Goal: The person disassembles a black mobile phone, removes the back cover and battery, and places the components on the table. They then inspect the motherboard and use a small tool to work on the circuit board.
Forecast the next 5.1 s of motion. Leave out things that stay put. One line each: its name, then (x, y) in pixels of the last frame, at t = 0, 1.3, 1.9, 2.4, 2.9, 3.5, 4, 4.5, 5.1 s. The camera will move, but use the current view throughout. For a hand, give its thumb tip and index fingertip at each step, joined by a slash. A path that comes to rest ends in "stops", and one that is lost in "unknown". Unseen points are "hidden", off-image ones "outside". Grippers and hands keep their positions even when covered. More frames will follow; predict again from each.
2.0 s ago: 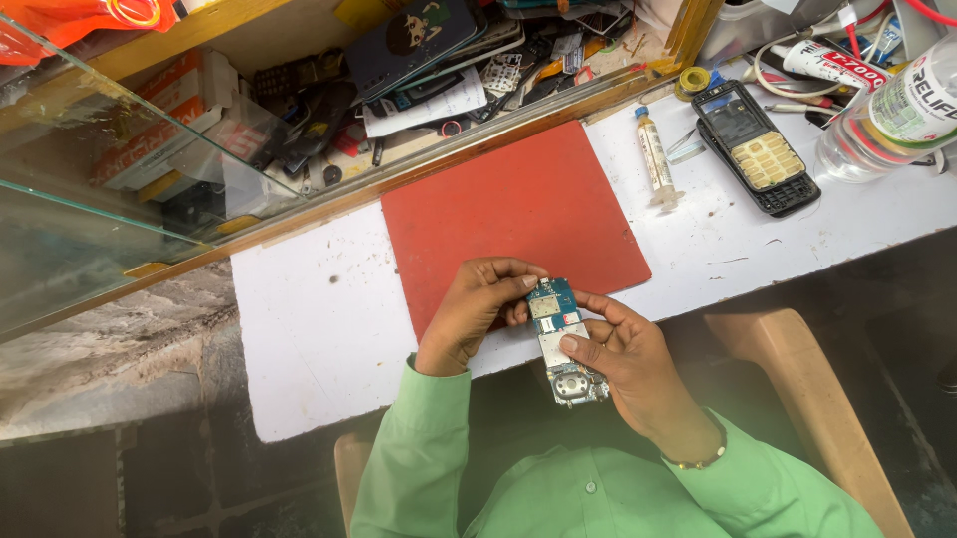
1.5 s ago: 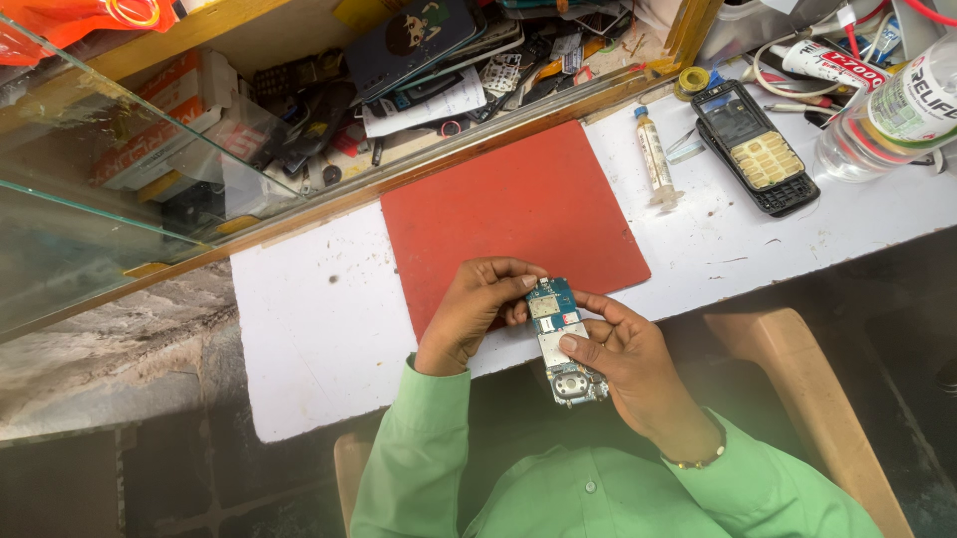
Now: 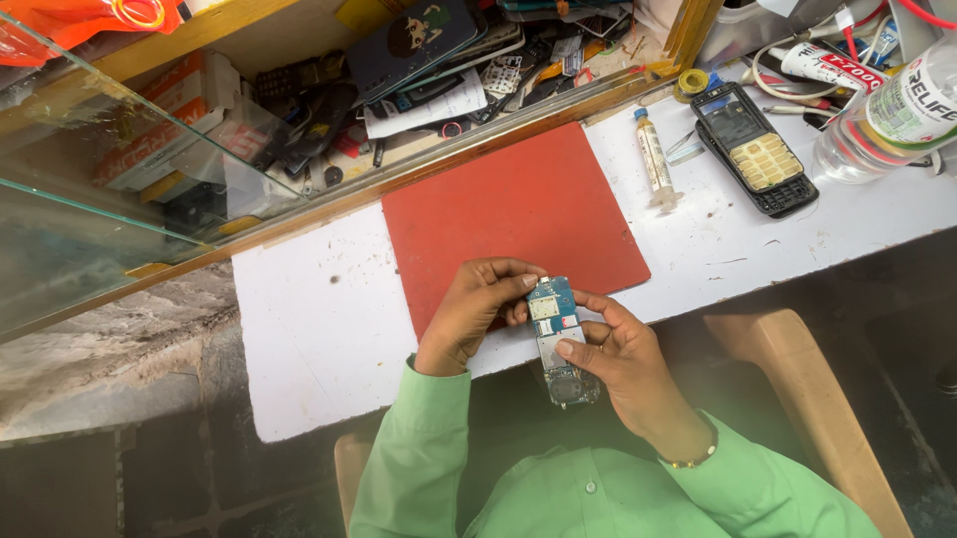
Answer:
phone circuit board: (561, 339) (561, 340) (551, 330) (513, 300) (516, 300) (513, 301) (501, 302) (521, 284) (536, 276)
left hand: (531, 278)/(544, 278) (531, 276)/(544, 277) (537, 296)/(534, 268) (517, 266)/(517, 235) (519, 267)/(513, 232) (512, 275)/(505, 244) (503, 277)/(500, 247) (530, 258)/(542, 234) (540, 274)/(542, 245)
right hand: (564, 347)/(563, 299) (563, 345)/(563, 301) (554, 339)/(558, 295) (550, 360)/(549, 312) (560, 352)/(556, 313) (619, 321)/(610, 292) (703, 318)/(697, 282) (610, 306)/(605, 288) (728, 245)/(729, 232)

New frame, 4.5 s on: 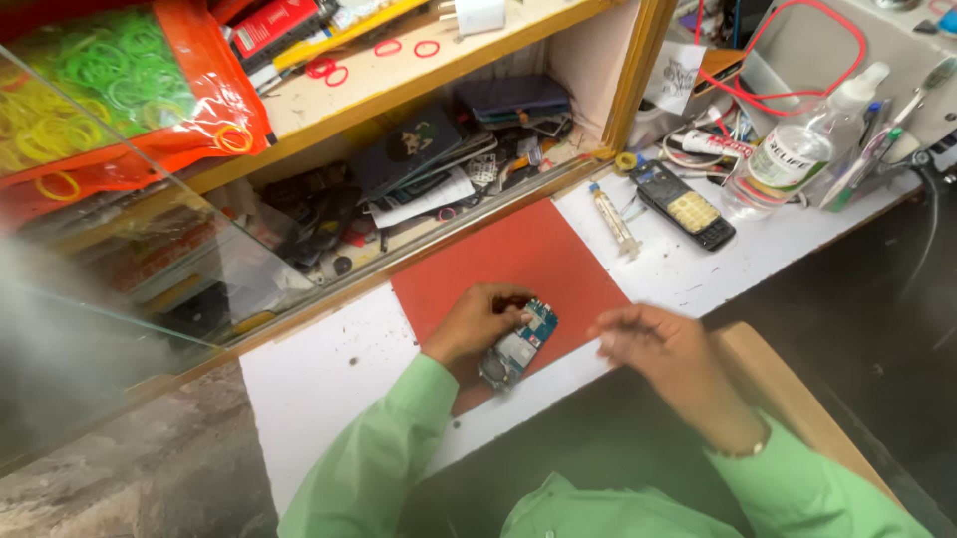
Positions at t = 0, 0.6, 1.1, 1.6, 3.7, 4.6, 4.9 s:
phone circuit board: (519, 344) (539, 324) (519, 335) (540, 331) stops
flux syringe: (613, 221) (613, 221) (609, 219) (615, 247) hidden (596, 215) (596, 215)
small blue syringe cap: (594, 187) (594, 187) (592, 187) (555, 243) hidden hidden hidden
left hand: (526, 315)/(531, 294) (542, 325)/(538, 300) (541, 363)/(495, 337) (555, 342)/(525, 307) (464, 329)/(474, 331) (441, 345)/(460, 356) (441, 344)/(461, 357)
right hand: (611, 340)/(602, 326) (687, 277)/(684, 267) (625, 261)/(633, 238) (646, 263)/(639, 235) unknown

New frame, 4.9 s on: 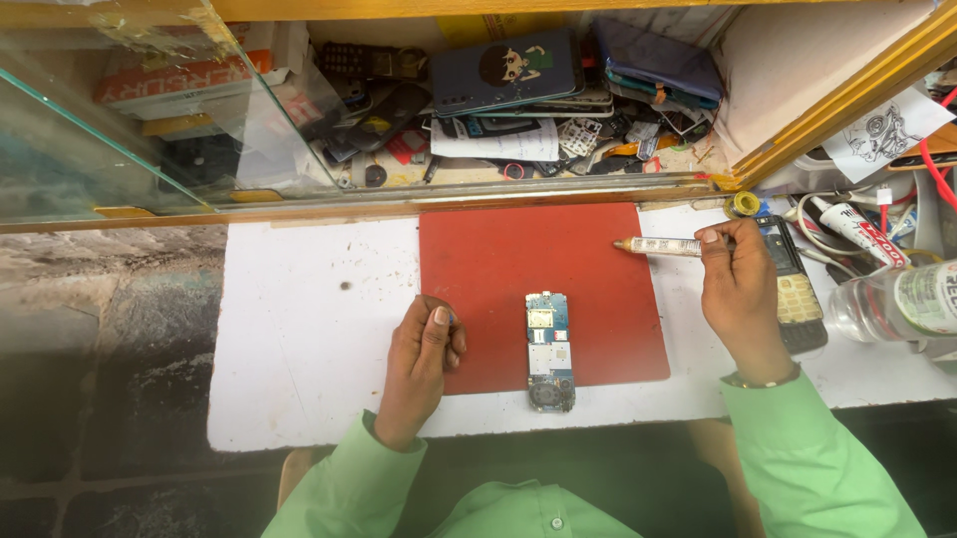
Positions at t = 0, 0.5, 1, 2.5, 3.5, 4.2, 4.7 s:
phone circuit board: (549, 351) (549, 351) (549, 351) (549, 351) (549, 351) (542, 350) (535, 326)
flux syringe: (668, 247) (668, 244) (669, 244) (629, 347) (628, 353) (711, 270) (691, 267)
small blue syringe cap: hidden hidden hidden (547, 333) (564, 339) (678, 228) (673, 217)
left hand: (438, 308)/(453, 330) (439, 308)/(454, 330) (440, 308)/(454, 330) (525, 306)/(547, 340) (555, 346)/(548, 330) (560, 435)/(538, 366) (515, 388)/(522, 362)
right hand: (711, 232)/(706, 238) (704, 226)/(708, 234) (706, 225)/(707, 233) (685, 337)/(672, 334) (667, 347)/(649, 347) (696, 297)/(707, 261) (675, 317)/(685, 291)

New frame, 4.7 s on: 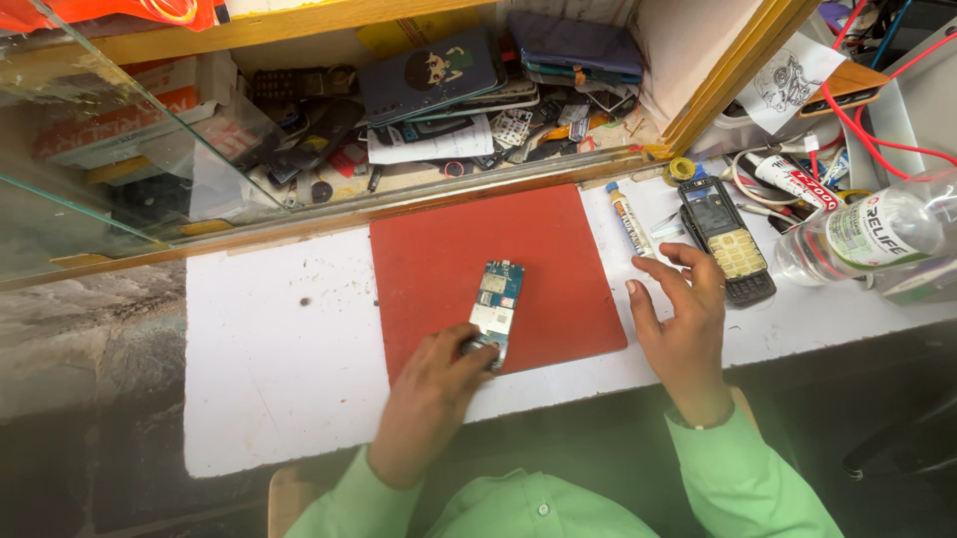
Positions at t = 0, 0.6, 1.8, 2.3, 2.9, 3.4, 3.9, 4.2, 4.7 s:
phone circuit board: (493, 314) (459, 277) stops
left hand: (487, 378)/(490, 351) (416, 321)/(414, 289) (448, 361)/(446, 343) (562, 409)/(550, 346) (510, 345)/(507, 338) (505, 350)/(505, 343) (504, 353)/(497, 351) (461, 341)/(459, 341) (500, 352)/(494, 344)
right hand: (632, 286)/(638, 260) (756, 335)/(762, 319) (723, 376)/(738, 353) (644, 376)/(644, 375) (591, 322)/(585, 317) (522, 349)/(516, 335) (539, 347)/(540, 347) (597, 316)/(597, 309) (529, 348)/(523, 332)

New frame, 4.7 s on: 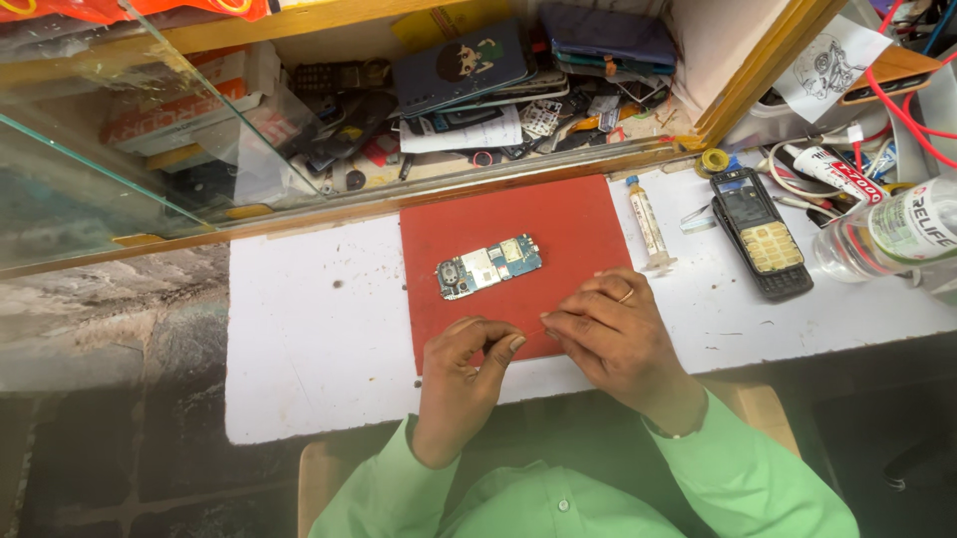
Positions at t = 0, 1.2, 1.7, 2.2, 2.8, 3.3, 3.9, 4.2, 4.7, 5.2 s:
left hand: (523, 338)/(516, 331) (517, 344)/(515, 337) (474, 348)/(472, 340) (496, 353)/(495, 347) (485, 351)/(473, 319) (538, 350)/(537, 342) (492, 345)/(476, 320) (551, 338)/(542, 322) (530, 323)/(521, 324) (532, 320)/(522, 323)
right hand: (552, 335)/(546, 319) (573, 335)/(565, 330) (585, 324)/(581, 321) (536, 351)/(528, 335) (572, 332)/(571, 324) (565, 348)/(563, 343) (579, 332)/(577, 327) (563, 335)/(560, 330) (656, 272)/(656, 262) (712, 258)/(712, 237)

